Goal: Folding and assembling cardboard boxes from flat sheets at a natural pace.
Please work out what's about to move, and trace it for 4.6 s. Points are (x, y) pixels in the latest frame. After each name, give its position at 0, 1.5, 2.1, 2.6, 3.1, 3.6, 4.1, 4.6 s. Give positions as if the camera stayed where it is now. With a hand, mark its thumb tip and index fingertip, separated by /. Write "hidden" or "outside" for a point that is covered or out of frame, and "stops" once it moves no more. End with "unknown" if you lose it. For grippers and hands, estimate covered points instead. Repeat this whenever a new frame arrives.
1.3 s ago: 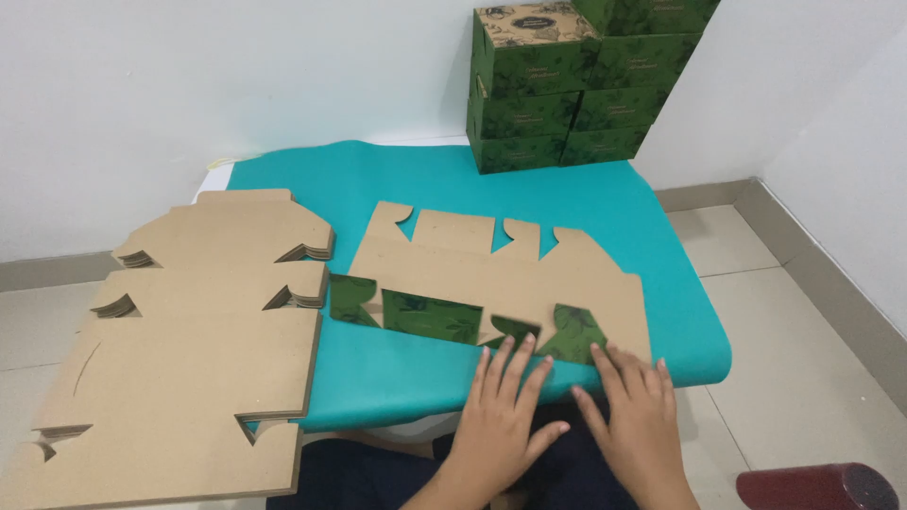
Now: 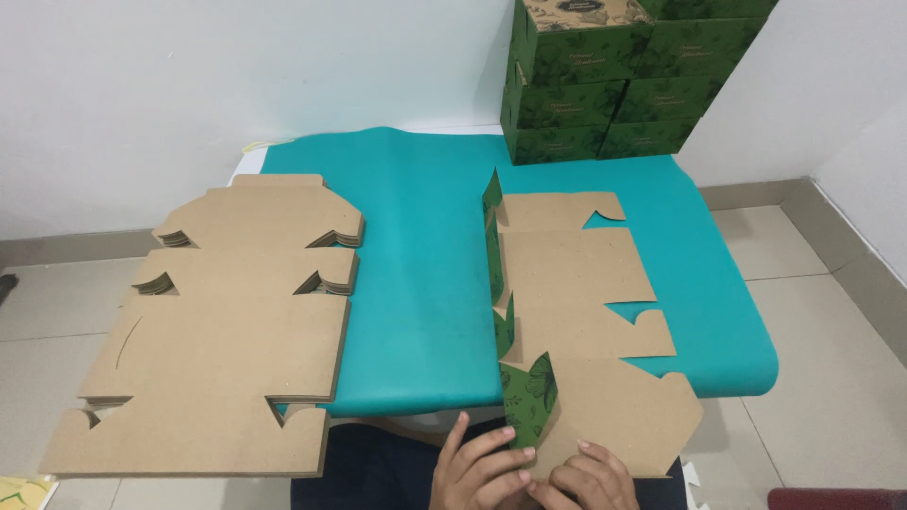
green and brown cardboard box: (584, 326) (568, 327) (553, 330) (540, 291) (543, 294) (546, 291) (557, 289) (558, 288)
left hand: (532, 479)/(525, 473) (487, 453)/(479, 447) (402, 366)/(384, 326) (410, 361)/(386, 327) (440, 373)/(405, 332) (437, 367)/(403, 329) (422, 325)/(408, 290) (423, 325)/(407, 289)
right hand: (537, 482)/(536, 485) (597, 473)/(584, 443) (550, 446)/(540, 407) (481, 362)/(480, 327) (438, 382)/(432, 350) (487, 415)/(481, 355) (507, 399)/(499, 348) (519, 327)/(543, 274)

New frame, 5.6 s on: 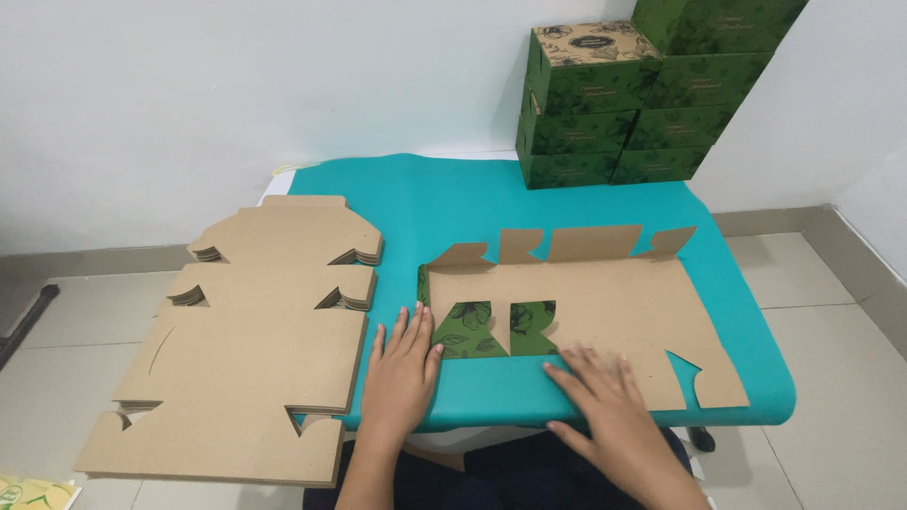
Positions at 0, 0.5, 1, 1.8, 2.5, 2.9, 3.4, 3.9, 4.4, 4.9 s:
green and brown cardboard box: (574, 312) (569, 295) (561, 295) (556, 300) (562, 298) (562, 298) (559, 304) (543, 296) (517, 231) (519, 228)
left hand: (441, 345)/(425, 310) (441, 347)/(426, 312) (432, 350)/(422, 319) (629, 416)/(585, 351) (611, 421)/(579, 354) (628, 407)/(608, 344) (649, 325)/(609, 231) (625, 324)/(645, 279) (569, 251)/(572, 242) (546, 259)/(552, 251)
right hand: (549, 427)/(547, 366) (626, 338)/(664, 294) (602, 367)/(629, 330) (682, 418)/(700, 370) (698, 375)/(730, 370) (702, 372)/(726, 363) (724, 412)/(715, 377) (662, 353)/(650, 307) (603, 262)/(606, 258) (605, 250)/(613, 242)

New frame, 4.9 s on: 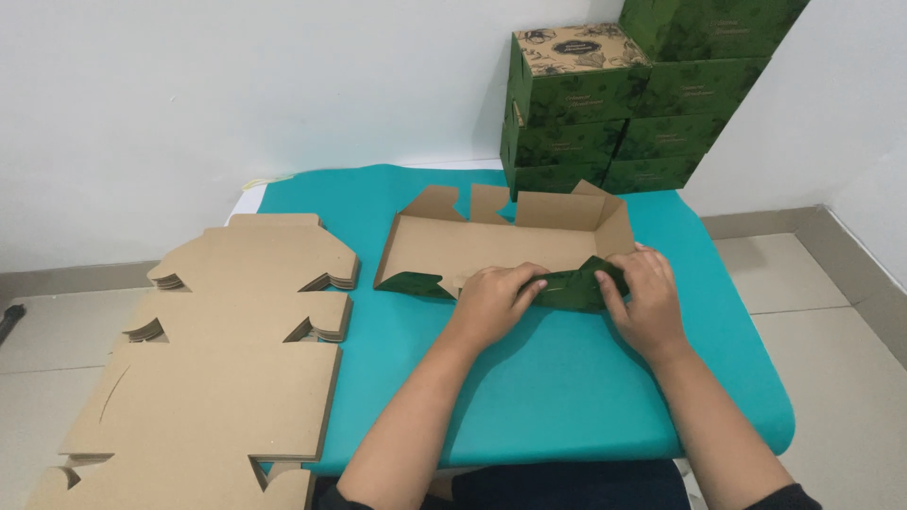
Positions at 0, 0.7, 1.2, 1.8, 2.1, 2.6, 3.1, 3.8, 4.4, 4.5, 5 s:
green and brown cardboard box: (507, 249) (500, 259) (495, 261) (500, 265) (493, 266) (502, 265) (509, 257) (521, 249) (523, 251) (521, 248) (521, 236)
left hand: (537, 283)/(543, 274) (550, 296)/(556, 286) (553, 292)/(556, 287) (560, 304)/(558, 293) (552, 293)/(553, 287) (552, 287)/(553, 249) (611, 354)/(599, 342) (543, 306)/(529, 306) (557, 311)/(542, 308) (563, 311)/(551, 310) (491, 308)/(467, 284)
right hand: (599, 273)/(608, 264) (587, 283)/(591, 276) (581, 286)/(585, 280) (576, 287)/(586, 285) (641, 282)/(636, 256) (615, 272)/(618, 263) (614, 271)/(631, 263) (621, 262)/(637, 261) (617, 259)/(638, 264) (617, 258)/(637, 263) (624, 255)/(634, 251)

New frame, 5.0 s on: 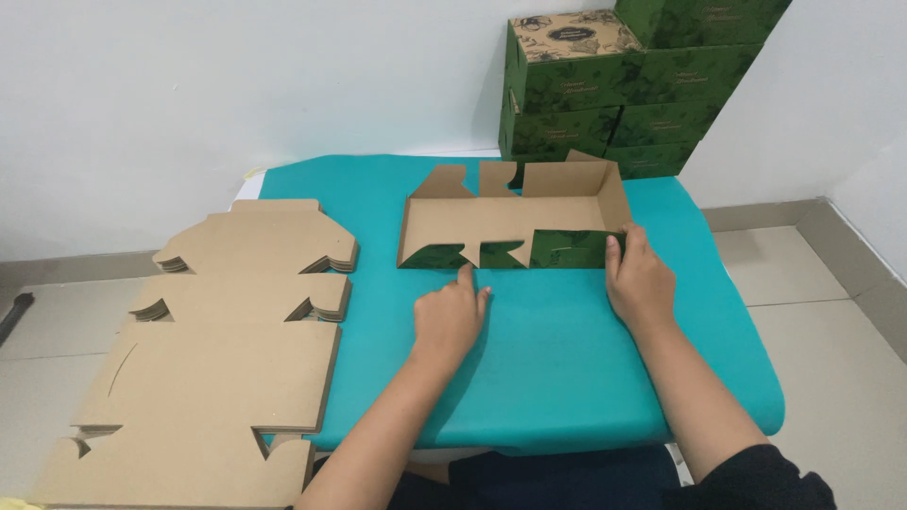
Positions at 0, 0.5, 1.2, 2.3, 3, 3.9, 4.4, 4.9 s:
green and brown cardboard box: (513, 220) (504, 222) (481, 226) (528, 263) (569, 242) (563, 236) stops
left hand: (484, 289)/(461, 267) (485, 248)/(478, 254) (503, 259)/(493, 256) (461, 241)/(465, 263) (431, 251)/(432, 229) (519, 283)/(519, 273) stops
right hand: (614, 237)/(624, 234) (610, 247)/(615, 243) (577, 266)/(578, 260) (620, 245)/(578, 229) (575, 274)/(584, 266) (544, 280)/(549, 261) (554, 274)/(552, 264) (552, 278)/(551, 270)

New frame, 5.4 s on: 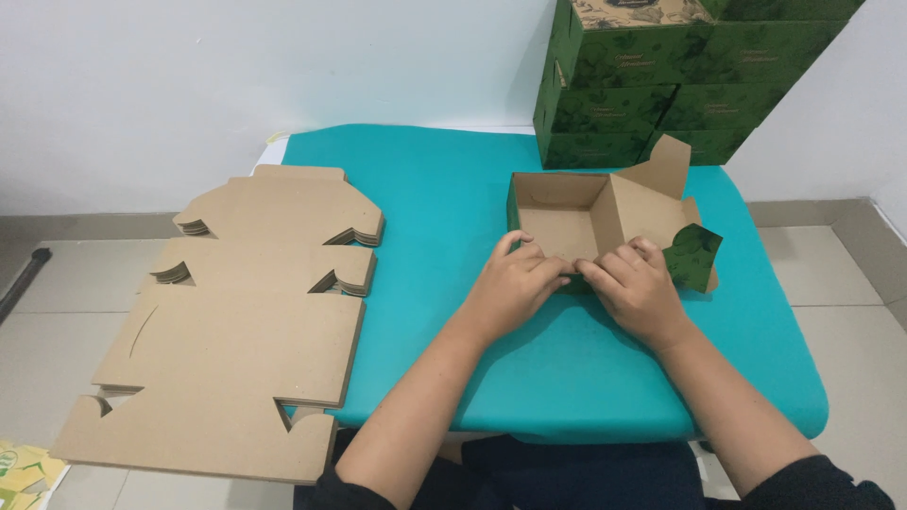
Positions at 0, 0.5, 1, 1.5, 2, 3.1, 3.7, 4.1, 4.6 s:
green and brown cardboard box: (609, 227) (605, 227) (607, 230) (596, 232) (553, 272) (573, 266) (582, 271) stops
left hand: (563, 274)/(562, 269) (549, 262)/(537, 257) (557, 265)/(551, 262) (494, 223)/(499, 213) (497, 221)/(506, 217) (498, 227)/(512, 214) (504, 232)/(521, 226) stops
right hand: (584, 269)/(580, 263) (580, 271)/(585, 260) (580, 275)/(583, 264) (592, 278)/(587, 269) (615, 265)/(609, 262) (682, 231)/(655, 240) (656, 257)/(656, 275) (657, 271)/(656, 275) (659, 273)/(656, 284)

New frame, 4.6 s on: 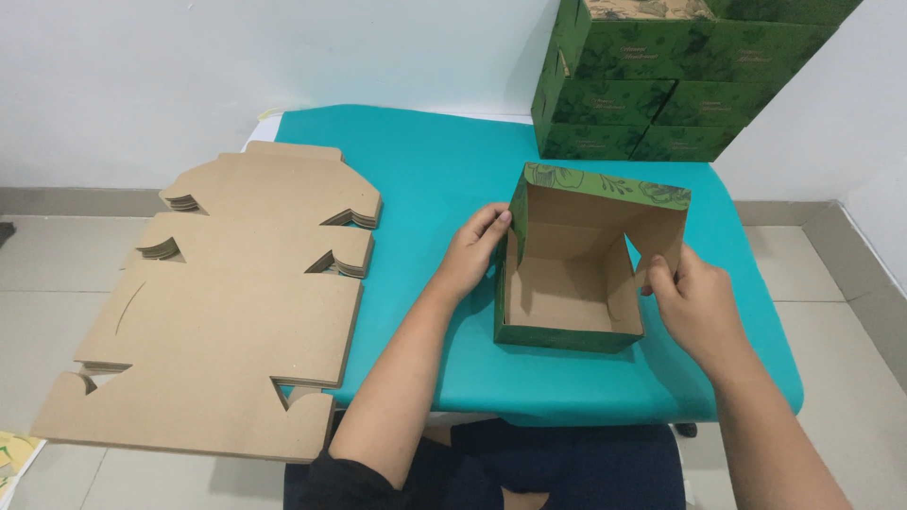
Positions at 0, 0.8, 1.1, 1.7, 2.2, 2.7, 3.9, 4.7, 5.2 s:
left hand: (506, 215)/(521, 214) (508, 217)/(523, 214) (507, 218)/(522, 216) (515, 223)/(507, 195) (533, 242)/(521, 183) (516, 220)/(515, 186) (519, 224)/(508, 192) (508, 242)/(538, 220) (527, 264)/(533, 237)
right hand: (655, 261)/(650, 273) (656, 267)/(653, 273) (657, 268)/(653, 280) (651, 280)/(678, 221) (649, 263)/(674, 197) (644, 261)/(663, 204) (639, 275)/(650, 207) (630, 276)/(628, 230) (632, 286)/(618, 263)

